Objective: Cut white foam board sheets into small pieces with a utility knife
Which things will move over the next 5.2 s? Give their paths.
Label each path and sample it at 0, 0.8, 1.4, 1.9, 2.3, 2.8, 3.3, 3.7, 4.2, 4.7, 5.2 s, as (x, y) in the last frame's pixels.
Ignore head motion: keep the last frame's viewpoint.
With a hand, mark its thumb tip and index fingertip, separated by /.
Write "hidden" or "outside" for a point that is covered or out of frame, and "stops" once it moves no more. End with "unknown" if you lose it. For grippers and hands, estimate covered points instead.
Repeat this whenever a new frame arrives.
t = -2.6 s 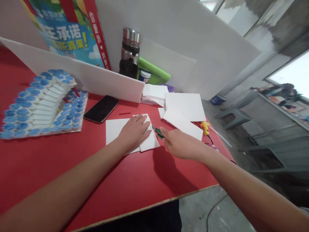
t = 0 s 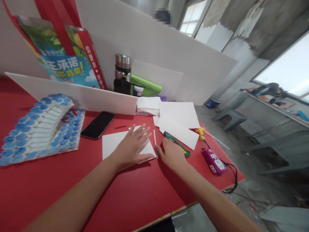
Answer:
square white foam board sheet: (116, 144) (116, 144) (116, 144) (116, 144) (116, 144) (143, 164) (140, 161) (137, 154) (136, 150) stops
stacked pair of white foam strips: (145, 143) (145, 143) (145, 143) (136, 132) (111, 116) (123, 124) (110, 123) (110, 124) (109, 123) (153, 113) (171, 109)
left hand: (152, 157)/(151, 137) (146, 161)/(151, 146) (147, 164)/(151, 147) (138, 139)/(145, 129) (86, 119)/(99, 121) (101, 127)/(113, 126) (88, 126)/(92, 124) (85, 126)/(90, 122) (85, 125)/(88, 119) (112, 130)/(117, 130) (122, 140)/(121, 126)
right hand: (159, 145)/(163, 146) (172, 160)/(168, 161) (159, 156)/(159, 162) (189, 194)/(201, 207) (154, 141)/(156, 137) (157, 143)/(159, 150) (168, 170)/(172, 152) (126, 184)/(132, 149) (156, 129)/(153, 124) (167, 123)/(170, 126) (184, 119)/(187, 117)

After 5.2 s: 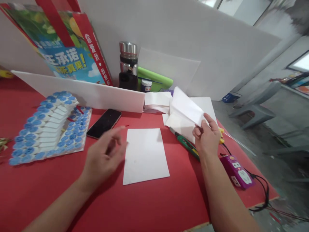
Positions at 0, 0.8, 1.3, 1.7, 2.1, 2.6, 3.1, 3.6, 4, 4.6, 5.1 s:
stacked pair of white foam strips: (187, 107) (141, 140) stops
long white foam strip: (182, 125) (187, 130) (187, 128) (187, 120) (175, 118) (184, 144) (186, 139) (185, 136) (184, 136) (173, 156) (170, 156)
large white foam board sheet: (203, 108) (203, 108) (203, 108) (203, 108) (194, 119) (196, 125) (201, 121) (210, 116) (204, 115) (214, 156) (214, 158)
left hand: (127, 143)/(125, 127) (150, 179)/(159, 167) (149, 182)/(157, 167) (147, 176)/(156, 168) (144, 175)/(154, 168) (145, 175)/(154, 169) (144, 175)/(154, 170) (146, 177)/(156, 168) (162, 149)/(156, 125) (163, 156)/(177, 153) (161, 155)/(176, 152)
right hand: (201, 118)/(205, 115) (183, 127)/(180, 123) (184, 129)/(190, 119) (194, 115)/(185, 112) (181, 114)/(178, 96) (199, 122)/(186, 109) (212, 116)/(197, 111) (223, 111)/(210, 106) (207, 117)/(196, 105) (193, 129)/(183, 114) (187, 123)/(173, 110)

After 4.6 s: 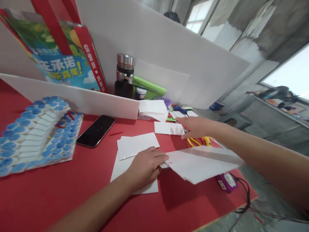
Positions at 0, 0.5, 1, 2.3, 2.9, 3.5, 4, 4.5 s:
square white foam board sheet: (130, 166) (130, 166) (130, 166) (130, 166) (133, 184) (87, 204) (90, 202) (90, 202)
stacked pair of white foam strips: (138, 145) (138, 145) (138, 145) (138, 145) (138, 148) (118, 136) (129, 135) (117, 140)
large white foam board sheet: (204, 162) (202, 164) (197, 165) (182, 127) stops
short white foam strip: (169, 128) (164, 122) (131, 128) stops
small white foam rectangle: hidden (172, 131) (171, 131) (175, 143) (160, 166) (129, 205) (175, 169) (171, 163)
left hand: (158, 163)/(170, 160) (156, 163)/(169, 159) (157, 162)/(169, 158) (155, 126)/(154, 122) (137, 159)/(136, 146) (124, 149)/(114, 127) (125, 145)/(123, 134) (121, 139)/(122, 132)
right hand: (185, 137)/(176, 122) (179, 131)/(167, 118) (175, 135)/(168, 129) (174, 145)/(176, 147) (156, 163)/(159, 167) (126, 204)/(125, 202) (174, 167)/(175, 173) (171, 161)/(170, 156)

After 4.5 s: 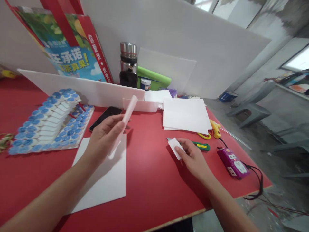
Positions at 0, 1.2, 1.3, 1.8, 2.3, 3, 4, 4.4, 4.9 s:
stacked pair of white foam strips: (123, 126) (149, 118) (151, 125) (149, 126) (146, 129) (148, 129) (147, 131) (163, 140) (168, 162)
small white foam rectangle: (176, 148) (172, 120) (169, 122) (167, 119) (149, 130) (146, 130) (144, 133) (149, 140) (150, 164)
left hand: (127, 122)/(128, 119) (141, 122)/(144, 127) (145, 129)/(148, 132) (138, 122)/(140, 120) (146, 128)/(149, 126) (148, 130)/(148, 136) (147, 131)/(140, 139) (151, 137)/(148, 144) (146, 149)/(143, 148)
right hand: (176, 146)/(175, 142) (172, 116)/(175, 120) (169, 117)/(172, 121) (168, 118)/(171, 123) (150, 132)/(152, 123) (148, 134)/(146, 122) (147, 144)/(150, 117) (146, 150)/(148, 129) (148, 180)/(148, 155)

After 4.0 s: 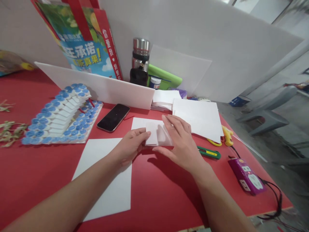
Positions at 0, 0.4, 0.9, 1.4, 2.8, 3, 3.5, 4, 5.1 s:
green utility knife: (205, 152) (205, 152) (205, 152) (205, 152) (197, 148) (193, 148) (210, 158) stops
stacked pair of white foam strips: (155, 132) (171, 143) (175, 167) (176, 149) (167, 148) (164, 144) (163, 145) stops
small white foam rectangle: (152, 133) (156, 141) (155, 166) (160, 150) (151, 151) stops
left hand: (155, 132)/(148, 140) (159, 139)/(155, 146) (154, 152)/(150, 149) (134, 197)/(141, 149) (153, 160)/(150, 148) (155, 159)/(150, 146) (150, 164)/(150, 139) (146, 144)/(150, 144) (144, 141)/(150, 137)
right hand: (154, 145)/(160, 118) (153, 152)/(155, 130) (153, 183)/(154, 158) (158, 163)/(156, 143) (189, 146)/(185, 135) (199, 153)/(192, 144) (167, 151)/(162, 140) (152, 160)/(149, 149) (151, 159)/(150, 151)

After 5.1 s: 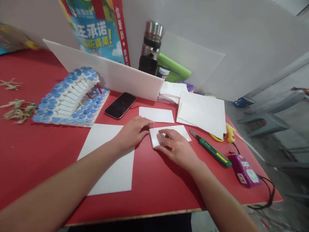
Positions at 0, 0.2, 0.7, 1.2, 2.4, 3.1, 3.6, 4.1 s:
green utility knife: (212, 150) (212, 150) (212, 150) (212, 150) (206, 144) (177, 134) (167, 134) (168, 138)
left hand: (150, 130)/(156, 126) (151, 129)/(155, 129) (152, 130)/(155, 134) (149, 129)/(155, 130) (158, 148)/(153, 143) (159, 145)/(155, 141) stops
right hand: (156, 146)/(155, 139) (156, 146)/(155, 139) (156, 147)/(154, 140) (156, 147)/(154, 139) (212, 150)/(209, 140) (179, 142)/(175, 133) (171, 143)/(164, 126) (172, 146)/(166, 132)

